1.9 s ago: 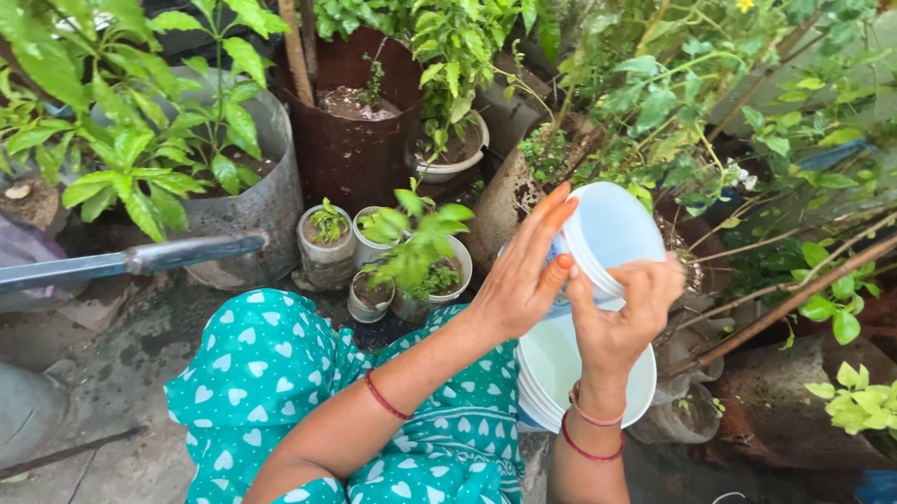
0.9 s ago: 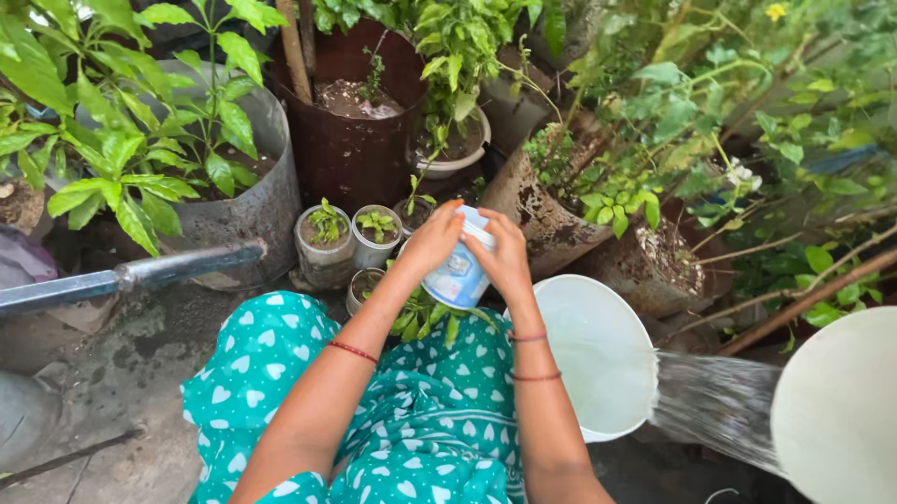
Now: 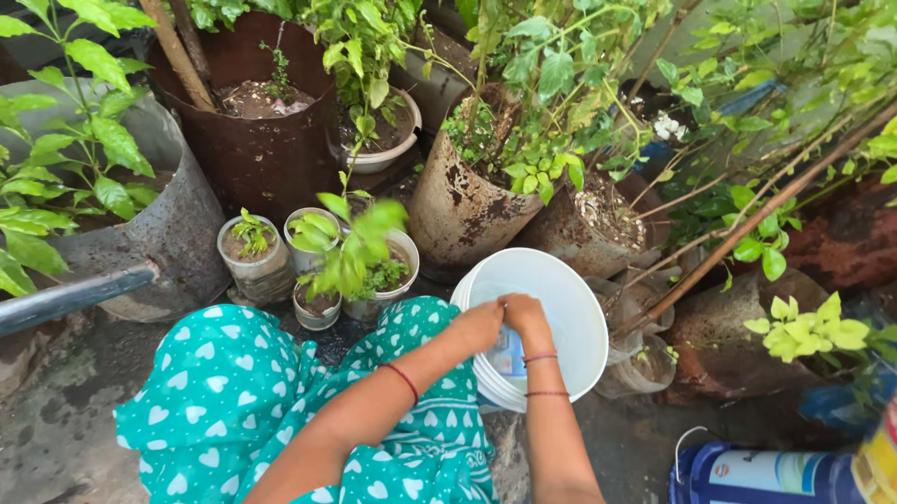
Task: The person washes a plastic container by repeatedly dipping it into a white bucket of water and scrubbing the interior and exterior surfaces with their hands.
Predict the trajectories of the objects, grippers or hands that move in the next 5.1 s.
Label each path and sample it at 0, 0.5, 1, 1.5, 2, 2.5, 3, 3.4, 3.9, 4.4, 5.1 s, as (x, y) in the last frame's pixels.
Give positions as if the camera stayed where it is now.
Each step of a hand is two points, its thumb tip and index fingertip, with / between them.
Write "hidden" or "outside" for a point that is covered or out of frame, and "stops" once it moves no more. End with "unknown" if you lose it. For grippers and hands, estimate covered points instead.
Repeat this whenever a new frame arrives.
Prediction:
small white plastic tub with blue label: (510, 350) (508, 355) (523, 338) (537, 342) (534, 341) (511, 320) (454, 282) (501, 255) (291, 194) (481, 125) (507, 281)
left hand: (500, 322)/(500, 314) (495, 334)/(492, 319) (510, 314)/(512, 291) (528, 309)/(528, 289) (533, 303)/(525, 279) (500, 283)/(498, 254) (436, 306)/(466, 236) (497, 394)/(556, 266) (264, 114)/(273, 101) (423, 172)/(432, 115) (502, 252)/(503, 238)
right hand: (499, 308)/(498, 302) (491, 323)/(491, 320) (525, 301)/(531, 304) (538, 301)/(547, 310) (537, 286)/(546, 298) (507, 279)/(522, 275) (447, 291)/(491, 302) (405, 167)/(485, 151) (287, 157)/(288, 126) (452, 173)/(508, 168) (503, 259)/(517, 244)

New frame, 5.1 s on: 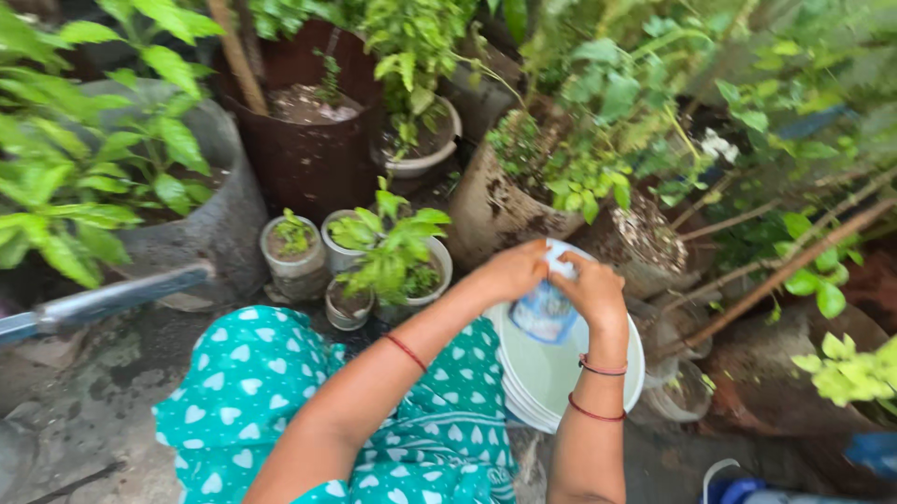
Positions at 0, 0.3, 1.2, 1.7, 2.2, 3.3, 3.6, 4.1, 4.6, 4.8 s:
small white plastic tub with blue label: (547, 297) (544, 370) (556, 374) (576, 351) (633, 257) (550, 374) (555, 363) (579, 361) (615, 323) (636, 325)
left hand: (542, 267)/(544, 253) (526, 351)/(524, 344) (543, 345)/(551, 324) (577, 329)/(586, 302) (635, 184)/(631, 181) (529, 352)/(527, 341) (540, 341)/(545, 320) (565, 319)/(559, 295) (599, 314)/(612, 255) (604, 337)/(646, 270)
right hand: (544, 274)/(559, 261) (530, 343)/(526, 326) (549, 338)/(550, 329) (574, 321)/(588, 316) (634, 214)/(658, 199) (533, 348)/(534, 342) (544, 335)/(543, 327) (596, 328)/(602, 326) (604, 308)/(642, 332) (601, 323)/(652, 350)

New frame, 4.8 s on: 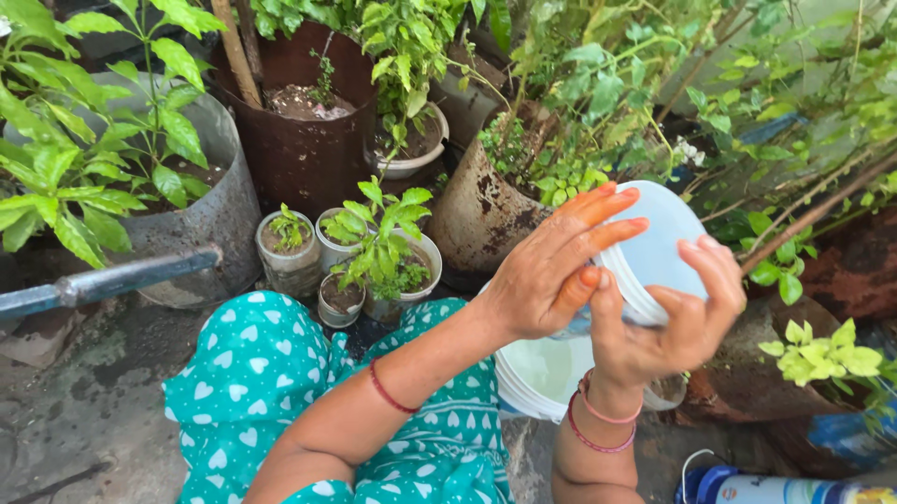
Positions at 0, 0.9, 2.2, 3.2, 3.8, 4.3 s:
small white plastic tub with blue label: (631, 262) (541, 280) (546, 341) (608, 275) (533, 366) (532, 361)
left hand: (606, 267)/(638, 213) (526, 256)/(528, 248) (539, 322)/(540, 308) (582, 228)/(581, 213) (521, 355)/(511, 333) (517, 344)/(516, 328)
right hand: (600, 266)/(643, 289) (547, 253)/(566, 254) (539, 320)/(546, 312) (601, 247)/(619, 221) (522, 342)/(520, 324) (520, 330)/(521, 322)

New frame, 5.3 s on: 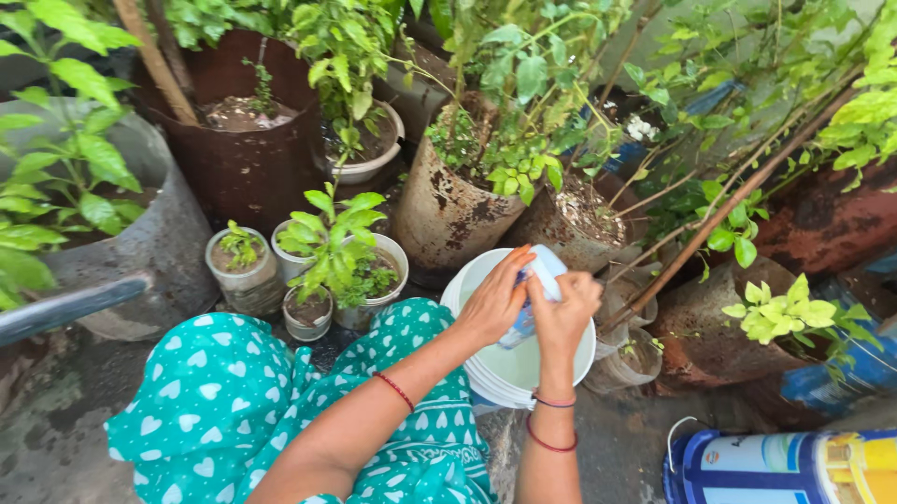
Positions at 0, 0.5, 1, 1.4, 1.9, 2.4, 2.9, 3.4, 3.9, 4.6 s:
small white plastic tub with blue label: (528, 294) (608, 308) (606, 215) (348, 185) (407, 256) (429, 42) (458, 240) (504, 339) (510, 335) (487, 256)
left hand: (523, 284)/(531, 255) (584, 320)/(627, 275) (582, 165)/(676, 68) (313, 138)/(327, 116) (390, 213)/(410, 192) (362, 3)/outside (437, 223)/(442, 205) (481, 338)/(477, 334) (495, 335)/(491, 300) (468, 247)/(463, 209)
right hand: (530, 278)/(549, 285) (588, 323)/(635, 332) (534, 103)/(589, 95) (323, 140)/(332, 110) (407, 220)/(420, 212) outside (454, 211)/(478, 199) (481, 310)/(490, 310) (492, 302)/(498, 304) (481, 251)/(500, 251)

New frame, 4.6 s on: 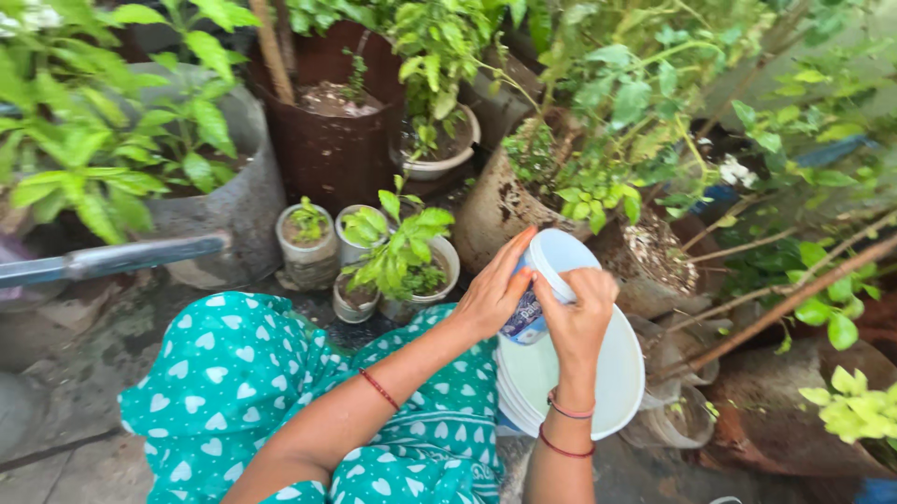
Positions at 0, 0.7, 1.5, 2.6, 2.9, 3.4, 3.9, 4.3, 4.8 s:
small white plastic tub with blue label: (544, 284) (382, 109) (550, 343) (556, 336) (572, 297) (509, 275) (193, 174) (291, 216) (159, 129)
left hand: (526, 272)/(528, 233) (391, 5)/outside (548, 287)/(549, 288) (553, 339)/(563, 303) (547, 292)/(542, 261) (500, 244)/(507, 196) (26, 31)/outside (240, 161)/(237, 135) (13, 21)/outside
right hand: (538, 278)/(557, 282) (366, 38)/(362, 2) (544, 304)/(562, 295) (556, 308)/(566, 300) (565, 287)/(583, 293) (522, 267)/(541, 269) (166, 168)/(185, 119) (274, 205)/(308, 193) (97, 114)/(104, 63)

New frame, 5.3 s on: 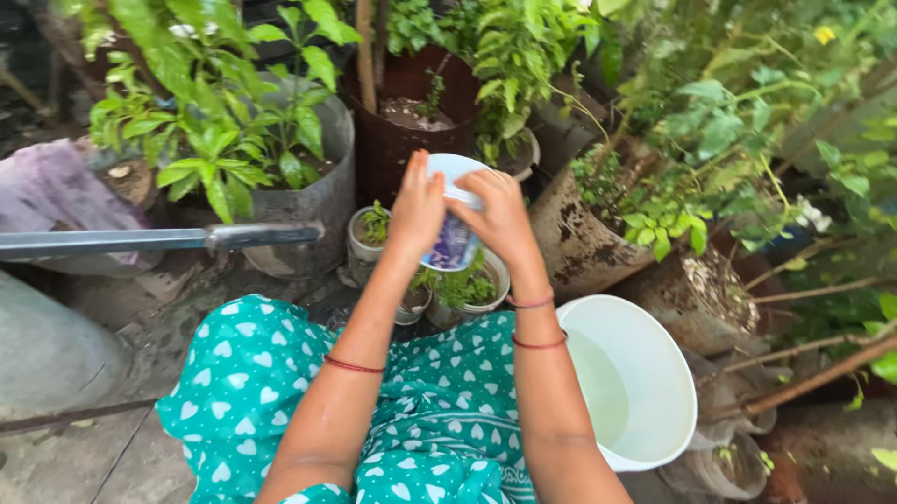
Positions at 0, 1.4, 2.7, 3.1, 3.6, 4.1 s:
small white plastic tub with blue label: (450, 213) (597, 393) (650, 308) (665, 366) (713, 281) (667, 357)
left hand: (434, 175)/(419, 153) (595, 382)/(604, 356) (653, 285)/(673, 260) (663, 363)/(689, 331) (734, 252)/(752, 208) (669, 340)/(689, 307)
right hand: (446, 205)/(459, 188) (595, 360)/(595, 352) (661, 281)/(686, 267) (671, 352)/(690, 367) (747, 240)/(791, 215) (679, 334)/(697, 330)

